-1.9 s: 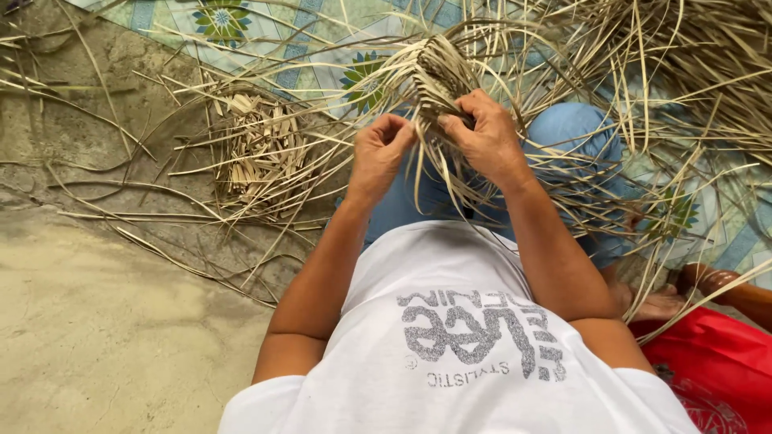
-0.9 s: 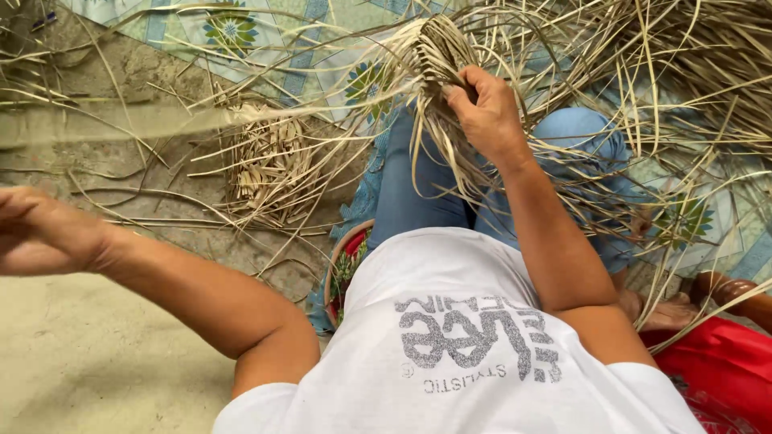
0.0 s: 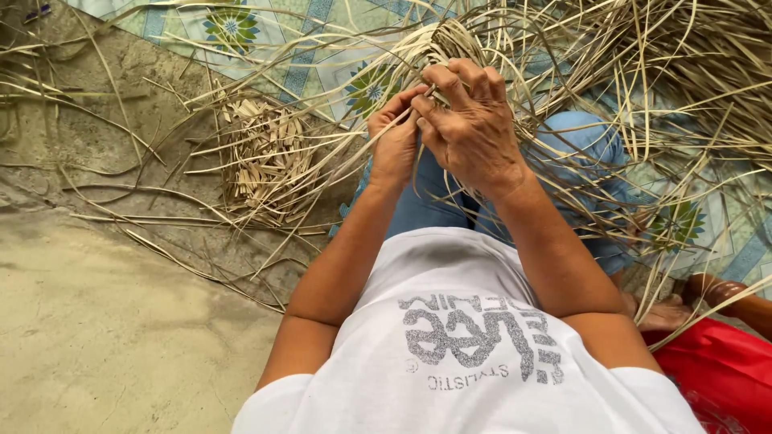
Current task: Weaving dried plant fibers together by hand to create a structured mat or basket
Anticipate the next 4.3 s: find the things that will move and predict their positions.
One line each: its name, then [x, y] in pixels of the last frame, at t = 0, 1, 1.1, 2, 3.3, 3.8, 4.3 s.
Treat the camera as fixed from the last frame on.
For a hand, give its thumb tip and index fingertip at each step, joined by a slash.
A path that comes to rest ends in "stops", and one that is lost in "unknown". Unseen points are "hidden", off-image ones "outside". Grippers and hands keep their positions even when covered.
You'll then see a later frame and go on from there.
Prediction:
partly woven dried-fiber basket: [442, 63] [445, 71] [443, 71] [441, 75] [413, 78] [417, 76] [422, 64]
left hand: [423, 105]/[425, 91] [434, 113]/[432, 97] [432, 114]/[432, 98] [408, 106]/[421, 96] [211, 174]/[199, 141] [378, 169]/[389, 153] [389, 136]/[386, 128]
right hand: [422, 116]/[414, 96] [417, 80]/[416, 70] [421, 84]/[429, 72] [697, 115]/[762, 97] [430, 107]/[436, 111] [443, 104]/[437, 96] [299, 48]/[283, 50]

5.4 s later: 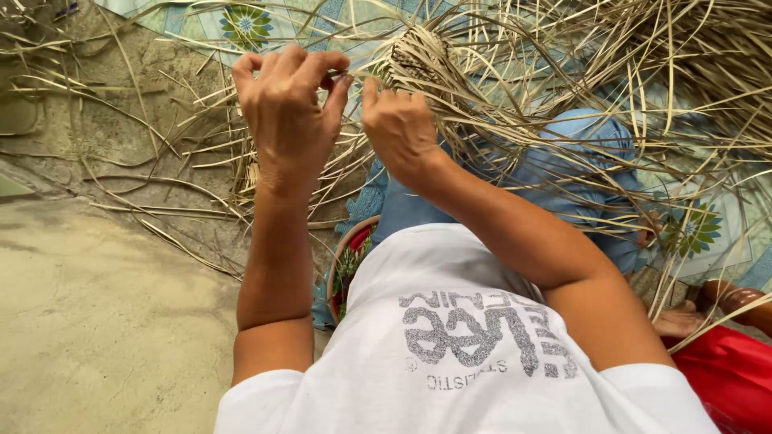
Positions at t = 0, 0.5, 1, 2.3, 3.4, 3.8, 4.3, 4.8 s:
partly woven dried-fiber basket: [419, 70] [418, 77] [421, 72] [433, 67] [443, 53] [442, 71] [441, 70] [439, 61]
left hand: [345, 69]/[345, 62] [270, 72]/[266, 70] [282, 145]/[281, 133] [409, 120]/[409, 116] [416, 116]/[417, 121] [349, 97]/[354, 96] [291, 126]/[300, 124] [415, 128]/[420, 129]
right hand: [382, 99]/[376, 74] [367, 130]/[368, 130] [758, 59]/[743, 64] [430, 124]/[425, 115] [298, 50]/[286, 33] [425, 107]/[428, 108] [430, 104]/[427, 102] [440, 98]/[432, 91]

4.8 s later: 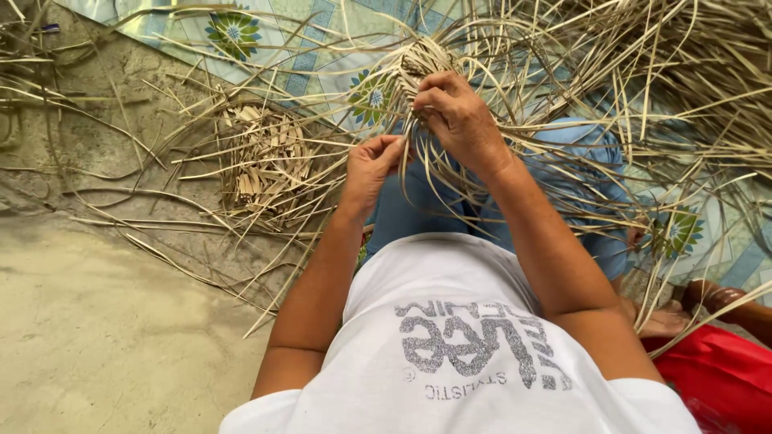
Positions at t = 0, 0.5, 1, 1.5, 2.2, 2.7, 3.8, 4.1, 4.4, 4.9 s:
partly woven dried-fiber basket: [425, 75] [426, 78] [430, 75] [424, 87] [430, 78] [426, 73] [447, 71] [445, 67] [448, 59] [439, 68]
left hand: [402, 142]/[408, 143] [396, 129]/[401, 128] [225, 153]/[232, 169] [60, 126]/[113, 104] [220, 170]/[231, 170] [393, 110]/[389, 122] [430, 69]/[427, 76] [441, 95]/[437, 100] [443, 88]/[442, 90] [428, 119]/[430, 98]
right hand: [426, 113]/[418, 107] [424, 113]/[420, 109] [436, 100]/[425, 99] [359, 141]/[341, 115] [663, 92]/[718, 59] [404, 100]/[436, 81] [444, 100]/[468, 100] [465, 82]/[468, 94] [456, 92]/[473, 96] [457, 95]/[460, 96]

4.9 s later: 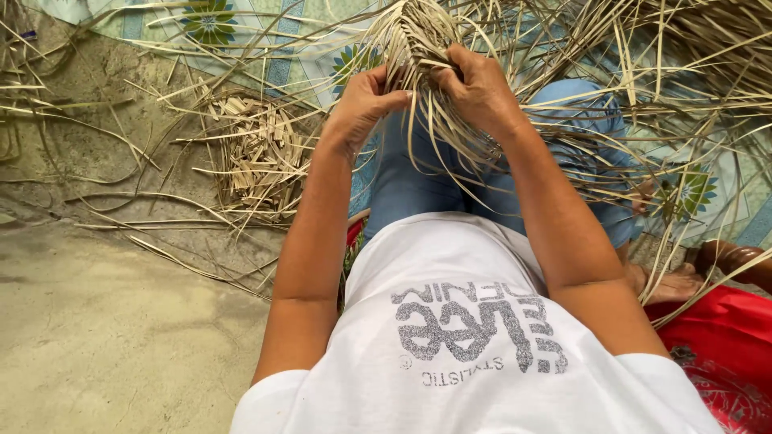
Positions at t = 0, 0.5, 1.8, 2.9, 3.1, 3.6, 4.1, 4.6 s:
partly woven dried-fiber basket: [420, 46] [418, 43] [428, 40] [428, 34] [427, 30] [440, 31] [436, 20] [444, 8]
left hand: [410, 100]/[411, 79] [411, 86]/[411, 80] [421, 85]/[417, 87] [410, 65]/[404, 72] [404, 59]/[401, 68] [434, 86]/[440, 72] [410, 65]/[417, 54] [426, 70]/[427, 53]
right hand: [439, 73]/[442, 74] [437, 74]/[437, 77] [457, 54]/[461, 53] [433, 91]/[458, 27] [461, 76]/[458, 85] [467, 50]/[455, 42] [465, 80]/[458, 8] [451, 12]/outside

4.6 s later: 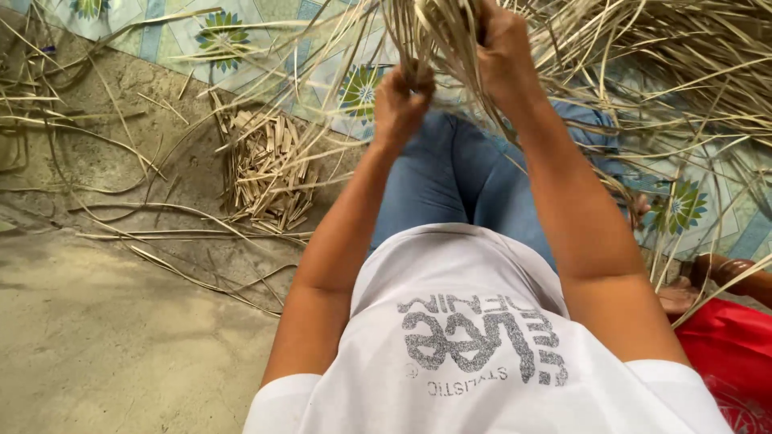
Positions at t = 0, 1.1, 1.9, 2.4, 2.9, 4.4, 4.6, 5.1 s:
partly woven dried-fiber basket: [442, 22] [422, 81] [417, 71] [423, 66] [426, 66] [426, 59] [427, 64] [422, 68]
left hand: [425, 81]/[426, 65] [385, 116]/[393, 107] [388, 104]/[390, 91] [393, 103]/[395, 92] [393, 100]/[397, 93] [397, 111]/[399, 108] [394, 104]/[396, 96] [83, 83]/[108, 63]
right hand: [447, 26]/[448, 14] [430, 154]/[449, 111] [416, 113]/[409, 101] [419, 104]/[398, 88] [421, 121]/[410, 118] [383, 116]/[361, 107] [408, 122]/[396, 123] [414, 129]/[407, 123]

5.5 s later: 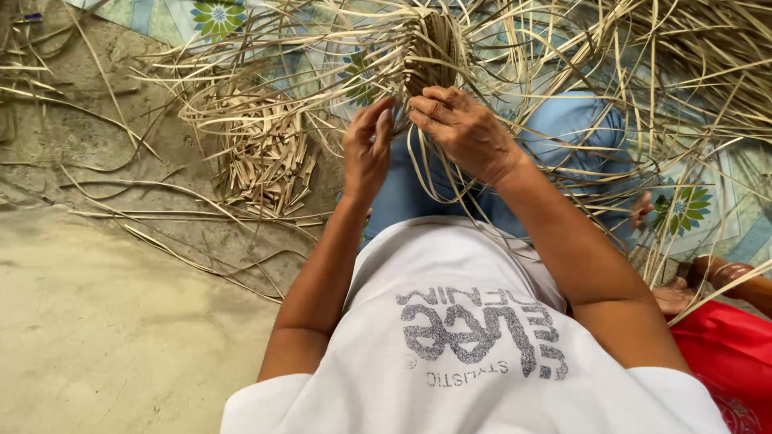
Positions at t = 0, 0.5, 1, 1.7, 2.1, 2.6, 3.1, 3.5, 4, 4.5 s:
left hand: [389, 115]/[395, 99] [385, 104]/[370, 82] [15, 363]/[3, 369] [410, 98]/[415, 88] [401, 96]/[405, 85] [396, 93]/[402, 84] [391, 86]/[393, 83] [378, 96]/[391, 85] [367, 120]/[369, 122] [381, 113]/[382, 108]
right hand: [426, 117]/[409, 110] [418, 122]/[410, 109] [405, 106]/[395, 93] [395, 67]/[386, 64] [400, 80]/[393, 68] [440, 94]/[426, 88] [653, 110]/[663, 112] [531, 63]/[531, 56] [414, 108]/[419, 110] [426, 89]/[426, 93]

